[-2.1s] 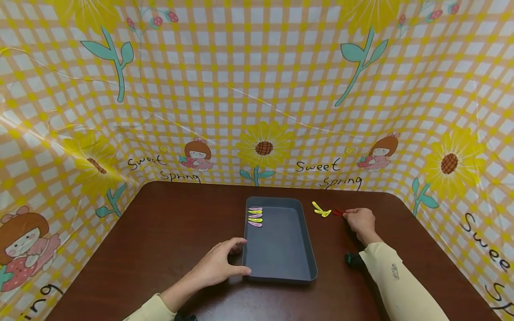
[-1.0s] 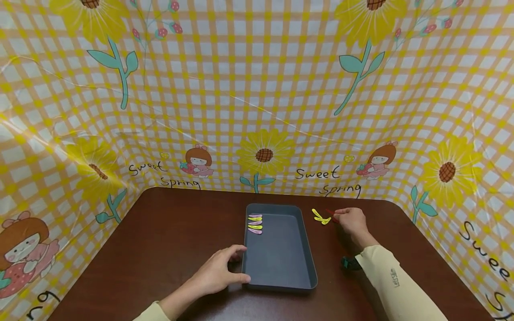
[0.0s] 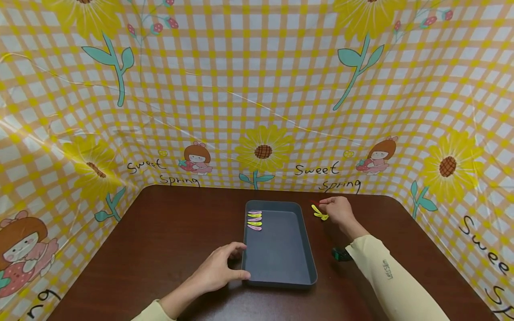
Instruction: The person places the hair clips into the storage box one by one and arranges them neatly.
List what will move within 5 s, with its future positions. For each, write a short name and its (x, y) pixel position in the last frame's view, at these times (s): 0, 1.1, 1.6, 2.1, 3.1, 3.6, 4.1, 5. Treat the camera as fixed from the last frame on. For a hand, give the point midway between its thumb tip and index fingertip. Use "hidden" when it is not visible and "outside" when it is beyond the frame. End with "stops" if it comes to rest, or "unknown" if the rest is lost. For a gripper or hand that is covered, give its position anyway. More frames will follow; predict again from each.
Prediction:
red hair clip: (316, 203) (297, 199) (285, 200) (277, 203) (269, 212) stops
right hand: (332, 203) (314, 201) (304, 201) (296, 204) (288, 213) stops

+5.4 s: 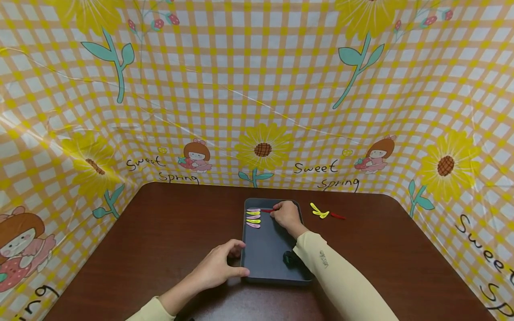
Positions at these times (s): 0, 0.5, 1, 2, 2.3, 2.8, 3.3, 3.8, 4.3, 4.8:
right hand: (285, 210) (290, 208) (296, 204) (319, 203) (325, 206) (333, 212) (339, 214) (345, 217) stops

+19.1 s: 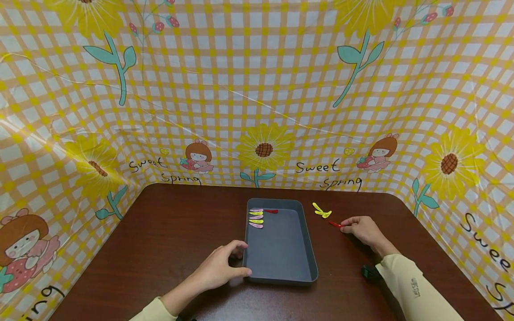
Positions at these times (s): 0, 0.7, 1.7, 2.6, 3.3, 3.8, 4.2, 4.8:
red hair clip: (335, 225) (334, 225) (335, 225) (333, 221) (321, 206) (304, 201) (295, 200) (280, 202)
right hand: (352, 227) (353, 226) (353, 226) (350, 220) (336, 206) (324, 201) (313, 200) (298, 201)

